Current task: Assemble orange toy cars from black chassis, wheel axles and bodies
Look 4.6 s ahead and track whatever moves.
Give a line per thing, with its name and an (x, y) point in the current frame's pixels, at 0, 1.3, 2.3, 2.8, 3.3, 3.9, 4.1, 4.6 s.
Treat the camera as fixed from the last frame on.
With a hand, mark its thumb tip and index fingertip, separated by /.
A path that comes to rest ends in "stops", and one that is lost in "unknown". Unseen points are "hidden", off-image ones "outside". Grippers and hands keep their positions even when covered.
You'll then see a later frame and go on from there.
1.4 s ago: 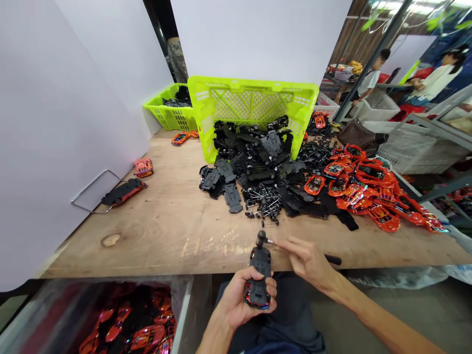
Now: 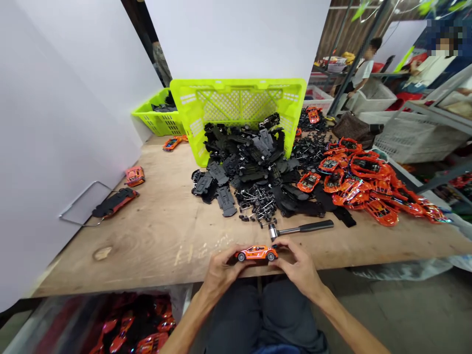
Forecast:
black car chassis: (226, 202) (226, 202) (226, 202) (225, 197) (214, 209) (248, 229) (248, 224) (246, 238)
metal wheel axle: hidden hidden hidden hidden hidden hidden (255, 177) (244, 232)
left hand: (252, 262)/(252, 250) (254, 269)/(254, 257) (91, 327)/(88, 314) (233, 201)/(218, 195) (216, 210)/(217, 208) (250, 223)/(241, 222) (252, 217)/(242, 217) (236, 219)/(249, 224)
right hand: (273, 258)/(273, 247) (269, 244)/(273, 220) (293, 233)/(290, 226) (265, 213)/(263, 210) (248, 204)/(247, 201) (253, 181)/(254, 177) (255, 177)/(252, 175) (240, 219)/(237, 220)

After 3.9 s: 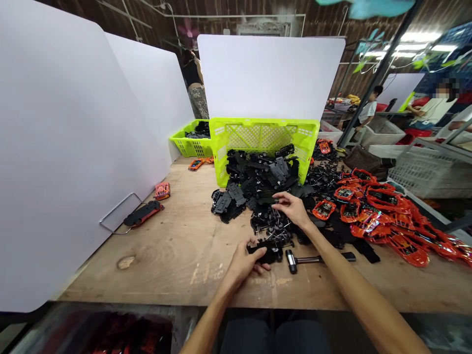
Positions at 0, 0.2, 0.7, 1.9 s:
black car chassis: (265, 253) (265, 247) (265, 261) (271, 267)
metal wheel axle: hidden (274, 200) (264, 254) (288, 269)
left hand: (270, 246)/(259, 244) (271, 239)/(260, 238) (258, 239)/(269, 246) (267, 265)/(265, 258)
right hand: (272, 204)/(272, 200) (275, 200)/(272, 198) (261, 240)/(258, 241) (330, 217)/(318, 207)

